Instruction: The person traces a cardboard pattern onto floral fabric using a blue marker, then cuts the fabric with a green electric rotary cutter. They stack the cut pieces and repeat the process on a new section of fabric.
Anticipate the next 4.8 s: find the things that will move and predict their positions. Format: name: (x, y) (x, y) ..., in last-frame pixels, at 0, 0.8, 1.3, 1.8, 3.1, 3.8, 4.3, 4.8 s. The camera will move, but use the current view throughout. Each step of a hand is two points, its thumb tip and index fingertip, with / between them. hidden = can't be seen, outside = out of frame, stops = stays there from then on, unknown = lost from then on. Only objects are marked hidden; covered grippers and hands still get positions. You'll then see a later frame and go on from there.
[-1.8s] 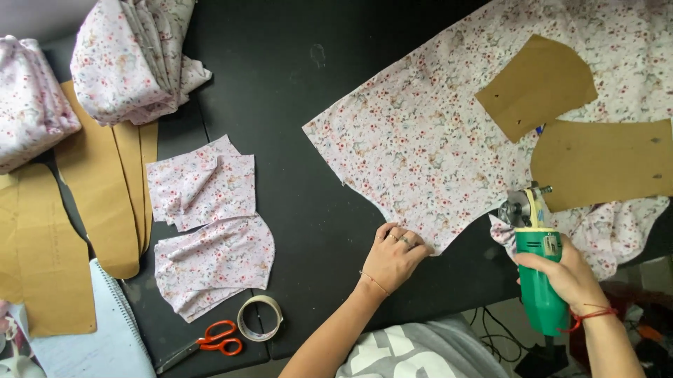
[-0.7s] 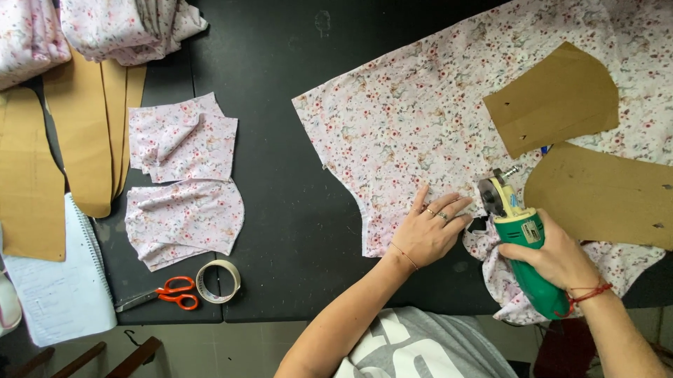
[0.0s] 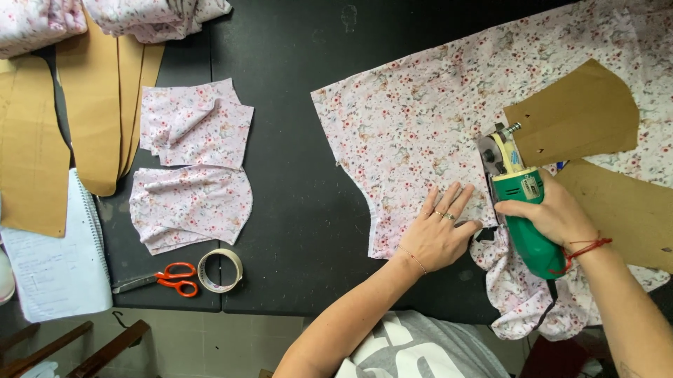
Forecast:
green electric rotary cutter: (520, 205) (524, 146) (492, 151) (444, 156) (494, 305) (459, 300) (433, 286) (407, 278)
left hand: (470, 233)/(475, 226) (466, 231)/(478, 211) (464, 233)/(475, 213) (462, 233)/(472, 215) (354, 217)/(358, 211) (373, 280)/(379, 274) (367, 280)/(370, 277) (359, 277)/(369, 270)
right hand: (498, 205)/(510, 186) (552, 172)/(527, 139) (516, 177)/(499, 147) (468, 183)/(439, 140) (484, 328)/(491, 286) (449, 317)/(456, 275) (419, 304)/(435, 279) (386, 288)/(412, 265)

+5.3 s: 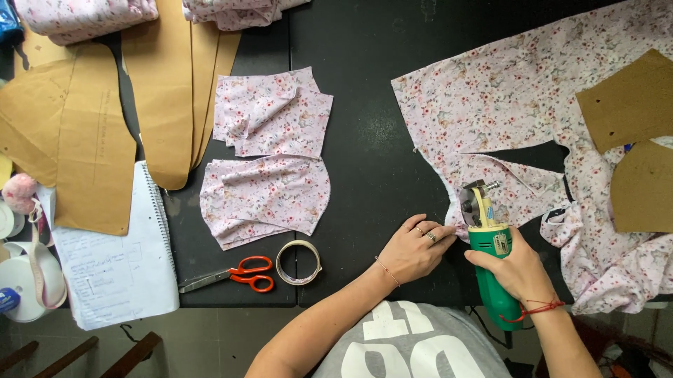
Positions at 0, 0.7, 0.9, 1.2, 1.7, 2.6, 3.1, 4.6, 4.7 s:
green electric rotary cutter: (491, 250) (480, 220) (481, 211) (486, 203) (573, 293) (564, 263) (549, 261) (560, 162) (562, 154)
curved floral fabric piece: (517, 192) (517, 192) (517, 192) (517, 192) (517, 192) (489, 268) (304, 207) (266, 203) (266, 203)
floral fabric scrap strip: hidden hidden hidden hidden (460, 220) (402, 178) stops
left hand: (447, 247)/(456, 236) (439, 244)/(445, 244) (439, 243)/(444, 244) (438, 243)/(443, 244) (474, 256)/(477, 254) (509, 307)/(512, 317) (264, 227)/(262, 209) (502, 146)/(517, 137) (502, 146)/(516, 136)
right hand: (469, 253)/(489, 235) (451, 212)/(485, 204) (450, 202)/(487, 195) (455, 194)/(490, 187) (550, 301)/(561, 281) (536, 274)/(563, 249) (525, 275)/(546, 255) (533, 151)/(558, 149) (532, 143)/(558, 142)

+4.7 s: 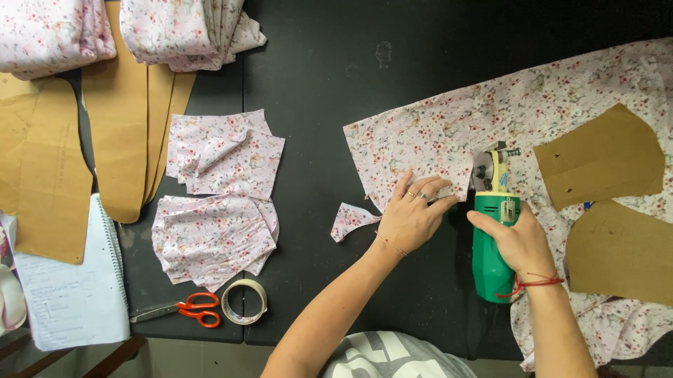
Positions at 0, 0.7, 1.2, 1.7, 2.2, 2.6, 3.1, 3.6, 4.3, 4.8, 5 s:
green electric rotary cutter: (495, 222) (512, 160) (490, 126) (533, 223) (499, 350) (490, 325) (468, 302) (437, 274) (407, 283) (364, 305) (355, 296)
floral fabric panel: hidden (409, 150) (409, 150) (415, 207) (416, 215) stops
floral fabric scrap strip: (350, 219) (350, 219) (350, 219) (345, 225) (344, 234) (339, 240) (339, 240) (339, 240) (336, 240) (337, 233) (336, 231)
left hand: (441, 205)/(454, 197) (442, 203)/(452, 198) (444, 208)/(448, 209) (418, 275)/(428, 277) (350, 262)/(362, 256) (403, 310)/(413, 299) (403, 309)/(412, 299) (403, 309)/(412, 298) (338, 263)/(331, 280) (313, 254)/(335, 252) (315, 253)/(334, 249)
right hand: (461, 211)/(498, 205) (488, 167)/(502, 149) (468, 140)/(478, 122) (511, 237)/(520, 211) (485, 370)/(498, 328) (474, 342)/(483, 296) (454, 319)/(461, 284) (428, 298)/(432, 253) (394, 306)/(405, 276) (344, 296)/(372, 291) (338, 287)/(362, 285)

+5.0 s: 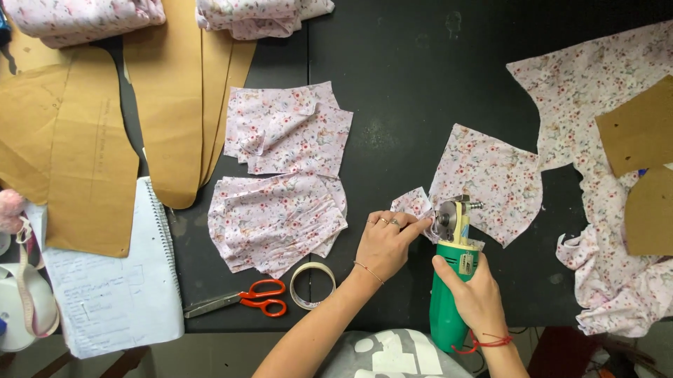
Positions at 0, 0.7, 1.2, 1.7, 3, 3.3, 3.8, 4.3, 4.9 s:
green electric rotary cutter: (454, 268) (465, 228) (472, 211) (476, 262) (567, 303) (564, 290) (564, 287) (552, 276) (530, 259)
floral fabric panel: (490, 184) (490, 184) (490, 184) (490, 184) (450, 238) (446, 245) stops
floral fabric scrap strip: (414, 206) (414, 213) (410, 212) (389, 144) stops
left hand: (403, 227)/(427, 221) (406, 238)/(410, 239) (399, 229)/(400, 232) (375, 129)/(382, 126) (495, 281)/(501, 273) (490, 286)/(501, 278) (484, 282)/(501, 276) stops
right hand: (439, 258)/(453, 257) (443, 211)/(470, 216) (449, 190)/(480, 201) (463, 268)/(473, 253) (553, 320)/(556, 287) (552, 307)/(555, 277) (552, 305)/(551, 270) (538, 293)/(541, 259) (514, 275)/(517, 240)

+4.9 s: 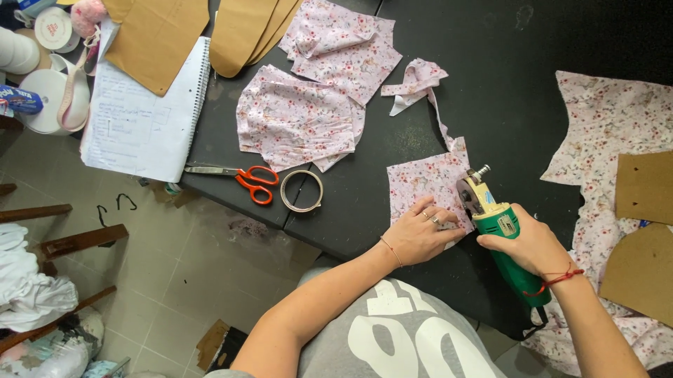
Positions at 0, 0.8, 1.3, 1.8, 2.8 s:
green electric rotary cutter: (500, 233) (486, 199) (507, 233) (555, 253) (521, 248)
floral fabric panel: (427, 191) (427, 191) (427, 191) (427, 191) (415, 210)
floral fabric scrap strip: (420, 82) (420, 82) (420, 82) (428, 88) (196, 266)
left hand: (449, 236)/(462, 232) (448, 237)/(462, 232) (444, 231)/(456, 235) (479, 163)/(478, 141) (169, 266)/(184, 265)
right hand: (479, 240)/(496, 217) (458, 204)/(488, 192) (488, 242)/(496, 220) (530, 264)/(566, 267) (431, 205)/(438, 207)

